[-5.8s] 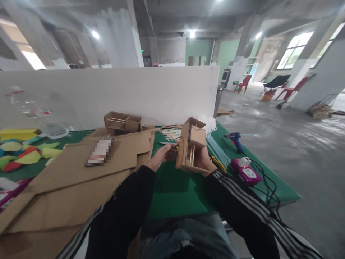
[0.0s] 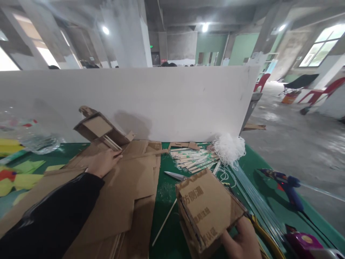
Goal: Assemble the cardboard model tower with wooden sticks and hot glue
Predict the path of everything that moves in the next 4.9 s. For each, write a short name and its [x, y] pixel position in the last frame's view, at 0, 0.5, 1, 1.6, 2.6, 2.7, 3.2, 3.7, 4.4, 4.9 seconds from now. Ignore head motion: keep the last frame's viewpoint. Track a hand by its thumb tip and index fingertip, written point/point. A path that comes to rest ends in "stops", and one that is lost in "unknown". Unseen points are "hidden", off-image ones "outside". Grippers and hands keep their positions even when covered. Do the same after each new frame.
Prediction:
flat-topped cardboard tower: [206, 214] [206, 214] [204, 213] [205, 228] [198, 222] [197, 221] [195, 221] [195, 221] [198, 210] [200, 208]
cardboard tower with peaked top: [102, 132] [114, 129] [115, 132] stops
left hand: [120, 155]/[121, 153] [131, 154]/[130, 152] [133, 154]/[134, 155] outside/[179, 187] [196, 250]/[183, 194] [196, 250]/[183, 194] [193, 245]/[184, 196] [193, 242]/[184, 196] [184, 230]/[177, 189] [184, 227]/[182, 192]
right hand: [217, 218]/[216, 214] [217, 219]/[218, 221] [216, 219]/[215, 216] [210, 232]/[215, 206] [205, 246]/[210, 200] [205, 246]/[209, 200] [204, 249]/[208, 201] [205, 249]/[208, 200] [213, 217]/[210, 195] [214, 212]/[216, 186]

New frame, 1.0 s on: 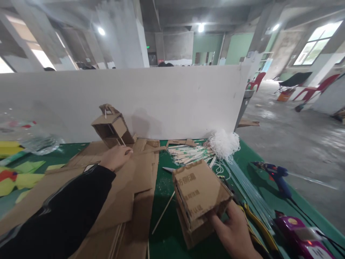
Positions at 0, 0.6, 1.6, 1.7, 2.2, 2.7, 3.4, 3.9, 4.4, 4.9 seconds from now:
flat-topped cardboard tower: [199, 201] [199, 212] [193, 208] [192, 207] [190, 207] [190, 207] [193, 198] [195, 197] [192, 196] [191, 198]
left hand: [132, 151]/[133, 153] [191, 246]/[175, 177] [191, 232]/[180, 185] [191, 232]/[180, 185] [188, 228]/[180, 186] [188, 225]/[181, 186] [180, 215]/[174, 180] [180, 213]/[178, 182] [180, 214]/[174, 180] [163, 205]/[175, 178]
right hand: [210, 206]/[209, 204] [203, 215]/[208, 193] [199, 228]/[204, 188] [198, 228]/[203, 189] [198, 230]/[202, 189] [199, 230]/[202, 188] [207, 204]/[204, 185] [208, 200]/[210, 177] [206, 204]/[207, 178] [207, 206]/[202, 198]

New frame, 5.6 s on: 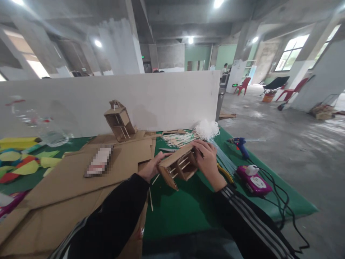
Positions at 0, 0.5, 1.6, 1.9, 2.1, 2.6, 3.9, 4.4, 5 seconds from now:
flat-topped cardboard tower: [178, 165] [178, 173] [180, 154] [181, 154] [180, 154] [181, 154] [168, 154] stops
right hand: [196, 148]/[190, 144] [189, 152]/[186, 147] [182, 159]/[187, 144] [182, 159]/[185, 145] [181, 160]/[186, 146] [181, 163]/[185, 148] [176, 171]/[180, 151] [178, 167]/[181, 149] [186, 148]/[183, 142]

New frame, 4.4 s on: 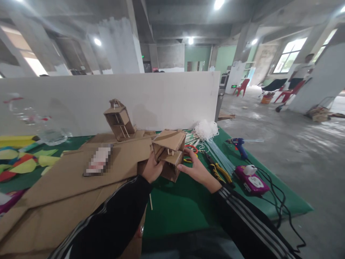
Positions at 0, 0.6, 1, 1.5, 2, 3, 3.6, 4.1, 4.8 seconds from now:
red and yellow scissors: [188, 151] [188, 151] [188, 151] [188, 151] [189, 151] [195, 134] [196, 139] [189, 145] [190, 146]
left hand: [166, 157]/[167, 146] [164, 158]/[165, 145] [165, 158]/[166, 146] [164, 159]/[165, 145] [165, 159]/[167, 146] [165, 162]/[163, 144] [164, 160]/[151, 143] [165, 159]/[161, 144] [161, 157]/[158, 148]
right hand: [178, 166]/[181, 149] [186, 147]/[183, 141] [185, 143]/[185, 143] [188, 143]/[186, 145] [184, 157]/[186, 151] [193, 144]/[198, 141] [191, 142]/[193, 144] [183, 149]/[188, 146] unknown

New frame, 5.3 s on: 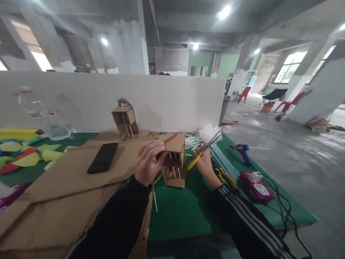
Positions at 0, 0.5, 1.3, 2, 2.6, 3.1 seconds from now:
flat-topped cardboard tower: [173, 159] [174, 159] [185, 156] [180, 157] [173, 159] [173, 161]
red and yellow scissors: [203, 150] [197, 150] [213, 150] [203, 163] [205, 160] [205, 150]
left hand: [164, 152]/[165, 149] [164, 150]/[168, 148] [183, 147]/[182, 144] [169, 143]/[169, 144] [157, 137]/[166, 134] [158, 137]/[167, 134]
right hand: [194, 155]/[199, 147] [192, 154]/[202, 143] [210, 144]/[212, 152] [216, 146]/[208, 163] [204, 145]/[207, 158] [193, 142]/[205, 151]

